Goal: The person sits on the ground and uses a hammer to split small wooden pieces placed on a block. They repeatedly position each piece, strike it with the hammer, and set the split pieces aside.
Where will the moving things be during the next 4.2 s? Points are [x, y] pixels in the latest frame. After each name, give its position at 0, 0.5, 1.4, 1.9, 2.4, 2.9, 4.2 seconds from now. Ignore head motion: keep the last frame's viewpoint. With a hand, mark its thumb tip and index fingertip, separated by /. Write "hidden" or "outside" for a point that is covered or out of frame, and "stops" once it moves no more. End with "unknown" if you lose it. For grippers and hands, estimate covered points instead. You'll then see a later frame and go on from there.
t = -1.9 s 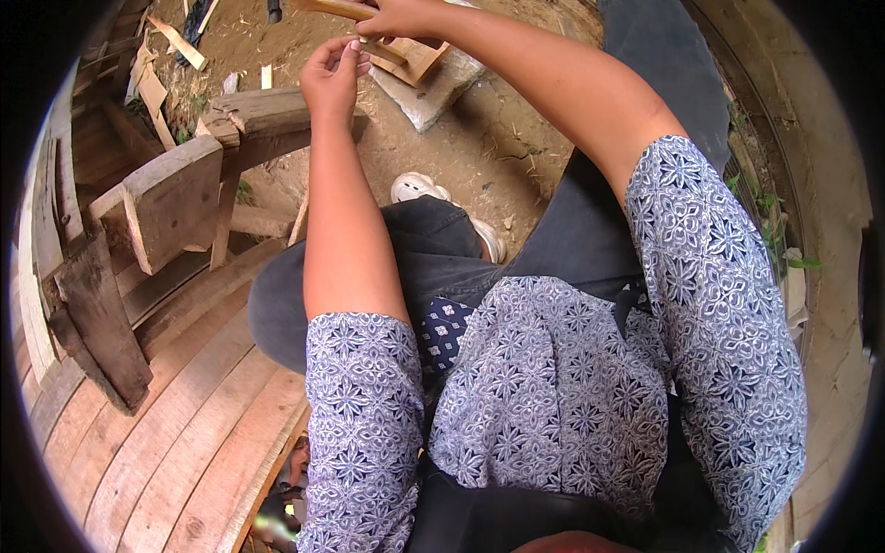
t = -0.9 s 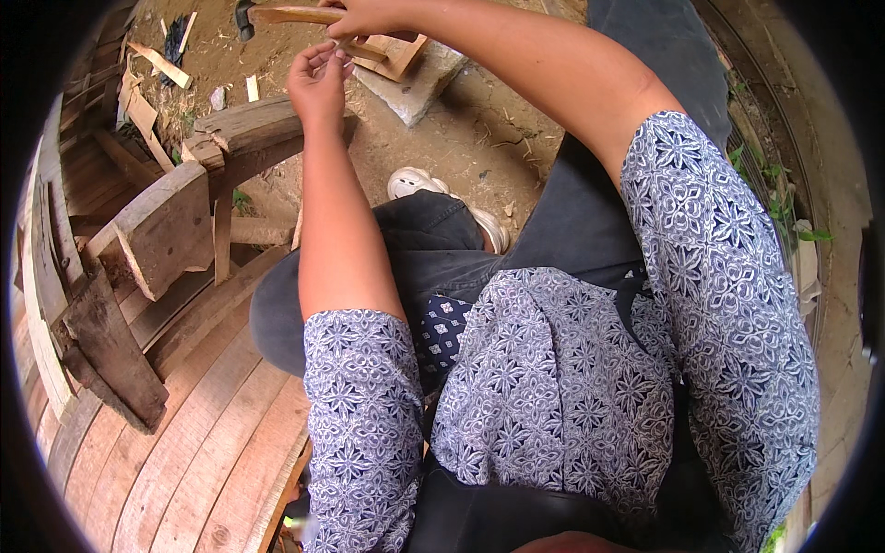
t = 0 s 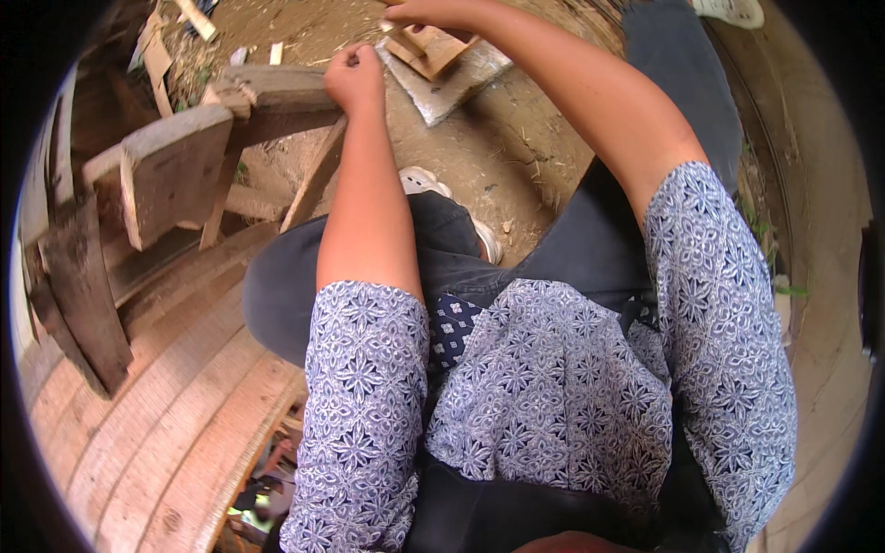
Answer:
wooden-handled claw hammer: [391, 3] outside outside outside outside outside outside
left hand: [368, 47]/[366, 48] [403, 35]/[392, 48] [425, 35]/[405, 24] [426, 33]/[412, 27] [427, 35]/[414, 25] [426, 34]/[415, 24] [377, 11]/[361, 1]
right hand: [389, 16]/[383, 6] [396, 16]/outside [403, 20]/outside [406, 22]/outside [407, 21]/outside [405, 19]/outside [398, 19]/outside

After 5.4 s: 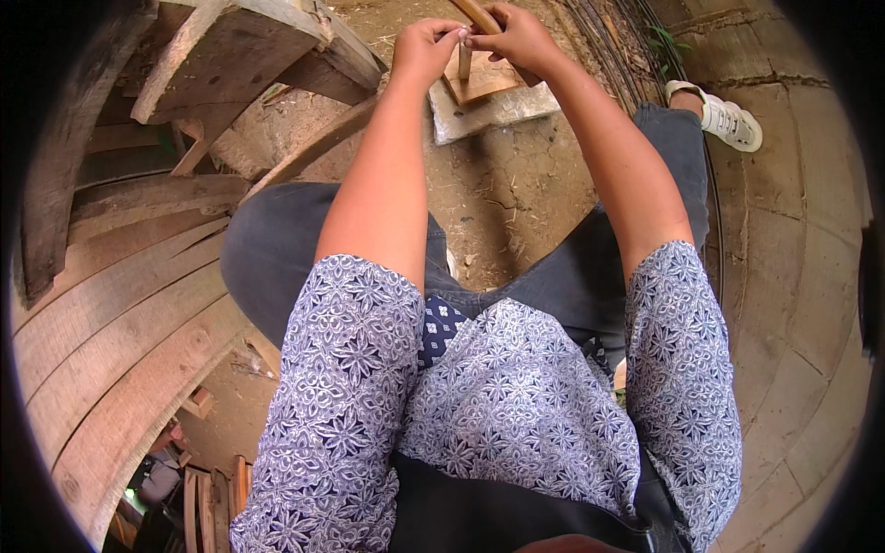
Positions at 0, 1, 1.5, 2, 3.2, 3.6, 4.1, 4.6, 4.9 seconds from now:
wooden-handled claw hammer: [477, 15] [474, 10] [524, 12] [561, 51] [517, 61] [523, 55] [541, 49] [533, 51] [532, 49]
L-shaped joined wood piece: [485, 44] [485, 40] [500, 43] [514, 42] [523, 42] [527, 44] [510, 41] stops
right hand: [463, 40]/[473, 25] [473, 28]/[474, 19] [510, 12]/outside [570, 101]/[573, 77] [547, 113]/[549, 81] [543, 113]/[546, 83] [553, 108]/[560, 73] [548, 110]/[554, 77] [548, 111]/[552, 81]

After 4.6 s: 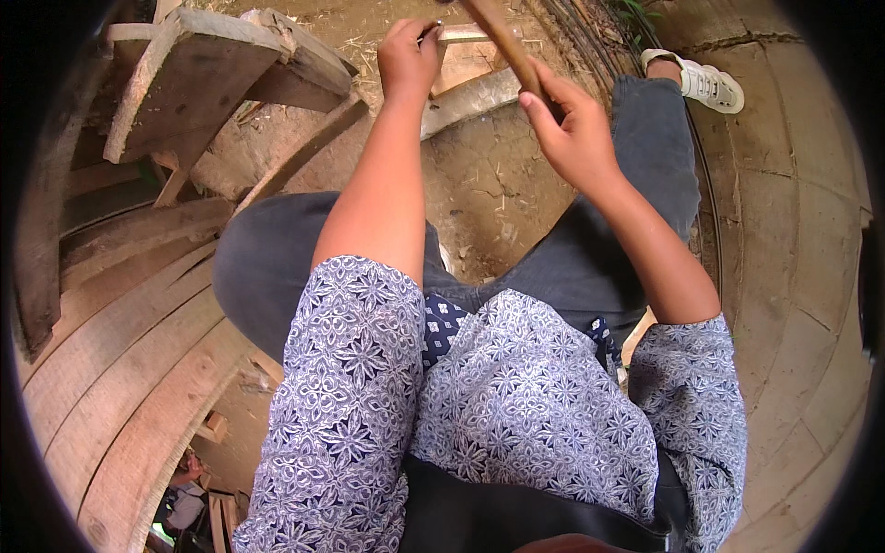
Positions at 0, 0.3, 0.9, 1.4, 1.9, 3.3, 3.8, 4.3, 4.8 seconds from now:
wooden-handled claw hammer: [503, 39] [503, 37] [489, 51] [510, 43] [498, 52] outside [459, 3] stops
L-shaped joined wood piece: [477, 33] [477, 32] [495, 33] [482, 35] [500, 37] [473, 31] [466, 35] stops
left hand: [439, 27]/[433, 22] [437, 27]/[431, 22] [439, 33]/[435, 29] [442, 31]/[438, 26] [440, 30]/[434, 26] [452, 49]/[434, 32] stops
right hand: [526, 98]/[528, 63] [526, 98]/[526, 67] [517, 105]/[519, 69] [526, 106]/[528, 68] [528, 111]/[530, 74] [480, 33]/[495, 7] [473, 41]/[477, 14] [469, 37]/[471, 13] [473, 37]/[479, 19]

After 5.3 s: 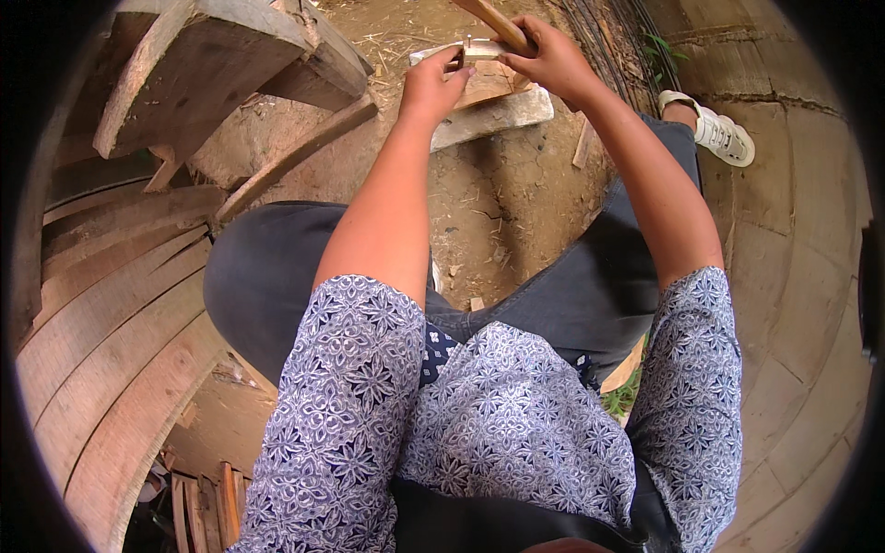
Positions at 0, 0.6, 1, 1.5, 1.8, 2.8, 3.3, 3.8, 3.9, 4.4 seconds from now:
wooden-handled claw hammer: [498, 24] [502, 21] [499, 25] [489, 19] [488, 21] [539, 10] [530, 48] [547, 25] [551, 42] [583, 108]
L-shaped joined wood piece: [492, 48] [495, 48] [492, 48] [492, 49] [492, 49] [520, 53] [515, 56] [522, 57] [525, 66] [546, 124]
short wooden stick: [460, 73] [462, 73] [463, 74] [461, 80] [461, 80] [461, 84] [462, 83] [473, 88] [480, 96] [455, 97]
right hand: [500, 56]/[504, 31] [503, 55]/[507, 30] [500, 56]/[505, 30] [500, 56]/[507, 27] [499, 56]/[506, 29] [555, 64]/[554, 29] [562, 86]/[557, 54] [539, 78]/[558, 56] [541, 88]/[557, 69] [548, 145]/[568, 141]

